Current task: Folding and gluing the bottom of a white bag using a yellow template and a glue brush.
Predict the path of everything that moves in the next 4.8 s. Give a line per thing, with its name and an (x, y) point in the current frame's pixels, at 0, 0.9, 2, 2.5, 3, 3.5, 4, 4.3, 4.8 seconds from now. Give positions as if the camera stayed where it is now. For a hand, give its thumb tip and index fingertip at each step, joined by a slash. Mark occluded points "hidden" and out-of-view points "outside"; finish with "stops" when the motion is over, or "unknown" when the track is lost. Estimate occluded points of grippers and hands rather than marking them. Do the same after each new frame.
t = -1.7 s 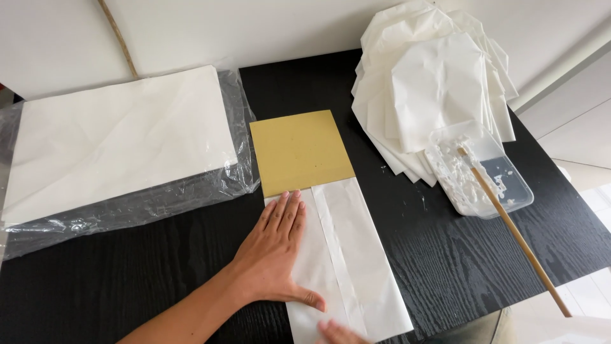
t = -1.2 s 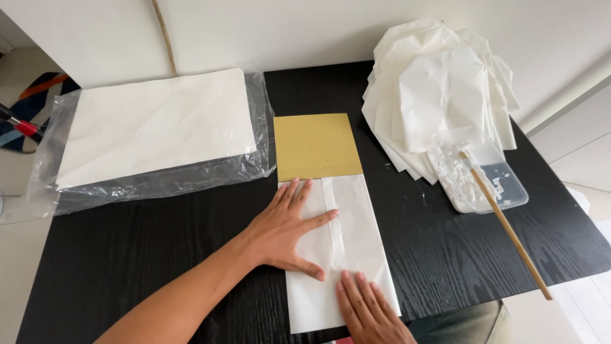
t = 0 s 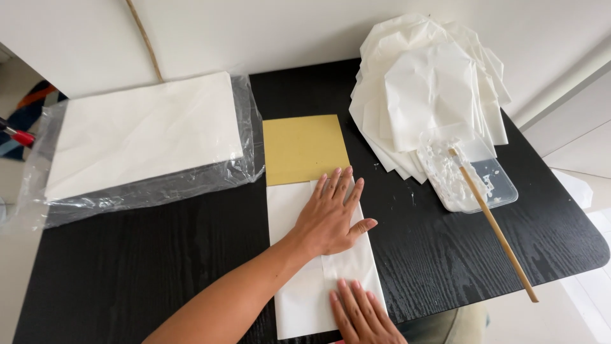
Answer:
white paper bag with center seam: (323, 254) (325, 251) (321, 250) (320, 249) (319, 246) (313, 237) (311, 230) (310, 228) (312, 223)
yellow cardboard template: (305, 148) (305, 148) (305, 148) (305, 145) (304, 145) (301, 139) (297, 133) stops
left hand: (375, 223)/(362, 179) (381, 224)/(367, 178) (319, 321)/(311, 314) (313, 310)/(308, 310) (298, 278)/(305, 251) (299, 245)/(302, 225) (299, 222)/(294, 197) (306, 214)/(294, 213) (293, 215)/(296, 211)
right hand: outside/(333, 291) (379, 324)/(378, 308) (346, 320)/(349, 273) (361, 308)/(346, 267) (344, 260)/(342, 239) (336, 266)/(337, 228) (334, 232)/(334, 224) (328, 222)/(336, 226) (325, 217)/(339, 212)

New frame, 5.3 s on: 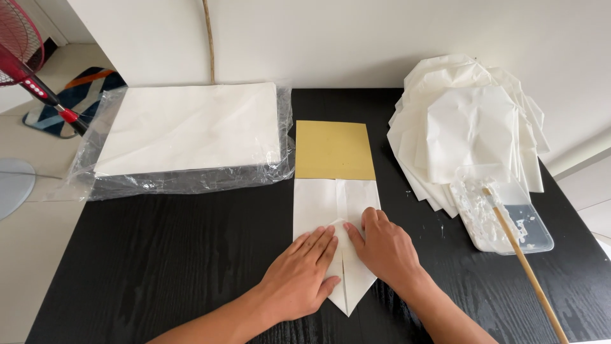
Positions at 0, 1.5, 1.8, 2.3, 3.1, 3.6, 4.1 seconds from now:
left hand: (340, 278)/(337, 239) (348, 298)/(344, 250) (350, 300)/(341, 247) (361, 312)/(346, 245) (328, 241)/(322, 233) (332, 248)/(328, 241) (338, 259)/(328, 249)
right hand: (348, 227)/(368, 233) (339, 215)/(369, 231) (339, 214)/(369, 231) (337, 213)/(369, 230) (352, 246)/(368, 242) (352, 252)/(360, 245) (347, 262)/(361, 253)

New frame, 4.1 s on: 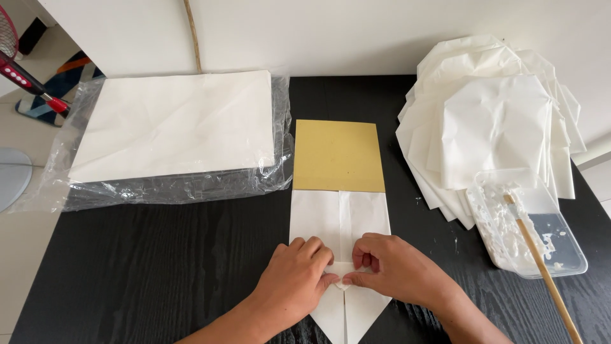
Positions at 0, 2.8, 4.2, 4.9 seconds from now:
white paper bag with center seam: (342, 261) (317, 232) (349, 261) (346, 263)
long wooden glue brush: (546, 278) (602, 317) (497, 308) (463, 295)
left hand: (337, 277)/(325, 266) (309, 263)/(316, 255) (329, 259)/(348, 229) (317, 263)/(346, 229)
right hand: (346, 283)/(363, 273) outside (572, 319)/(539, 326) (488, 292)/(461, 295)

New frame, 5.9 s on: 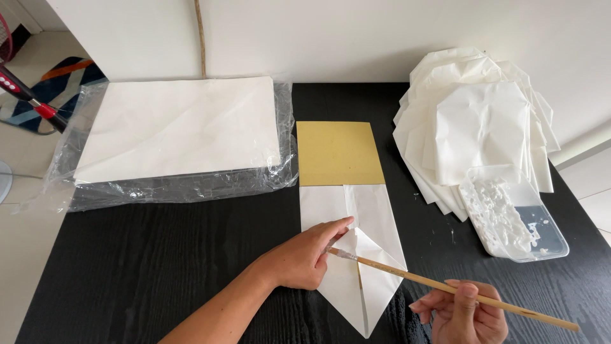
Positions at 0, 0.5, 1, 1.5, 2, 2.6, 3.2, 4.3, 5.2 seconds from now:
long wooden glue brush: (451, 289) (458, 294) (449, 302) (444, 305) (465, 297) (473, 286) (480, 282) (481, 236) (464, 238)
left hand: (323, 258)/(352, 221) (322, 259)/(351, 219) (324, 259)/(349, 217) (324, 259)/(347, 215) (323, 259)/(347, 215) (323, 260)/(347, 214) (323, 260)/(346, 214) (364, 270)/(345, 213) (364, 272)/(343, 206)
right hand: (472, 279)/(448, 286) (483, 292)/(463, 295) (467, 295)/(428, 304) (448, 304)/(424, 309) (486, 300)/(473, 297) (482, 282)/(470, 283) (494, 282)/(482, 281) (508, 224)/(488, 238) (487, 227)/(469, 242)

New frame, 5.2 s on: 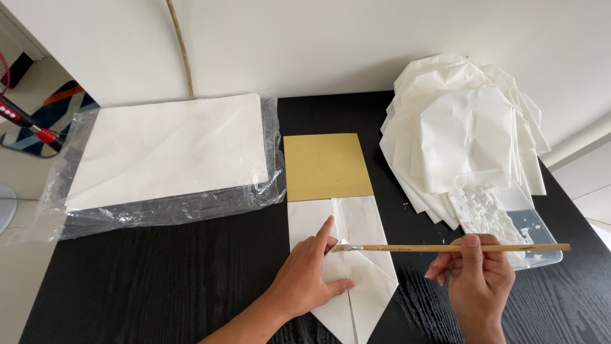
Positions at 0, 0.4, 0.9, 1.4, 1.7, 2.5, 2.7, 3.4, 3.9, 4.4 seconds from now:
long wooden glue brush: (451, 247) (459, 250) (464, 257) (486, 273) (494, 282) (489, 280) (488, 274) (496, 272) (490, 270) (475, 269)
right hand: (473, 236)/(456, 251) (484, 242)/(467, 250) (482, 251)/(470, 256) (500, 265)/(488, 273) (498, 272)/(488, 281) (495, 274)/(484, 283) (488, 268)/(482, 277) (510, 265)/(498, 272) (499, 265)/(487, 269) (479, 263)/(469, 267)

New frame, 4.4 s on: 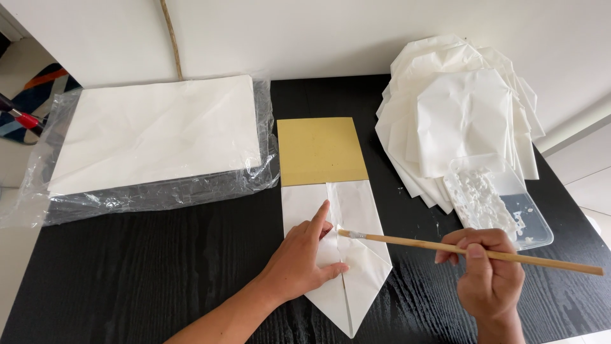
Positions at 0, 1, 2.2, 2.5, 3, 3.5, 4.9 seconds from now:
long wooden glue brush: (470, 251) (477, 264) (585, 276) (552, 273) (547, 275) stops
left hand: (347, 270)/(326, 203) (347, 270)/(327, 204) (345, 271)/(332, 205) (346, 271)/(347, 214) (344, 271)/(354, 223) (340, 255)/(330, 203) (336, 270)/(342, 230)
right hand: (473, 245)/(463, 250) (481, 254)/(468, 258) (585, 263)/(567, 259) (539, 257)/(545, 251) (511, 320)/(528, 339) (354, 258)/(350, 232) (345, 262)/(351, 256)

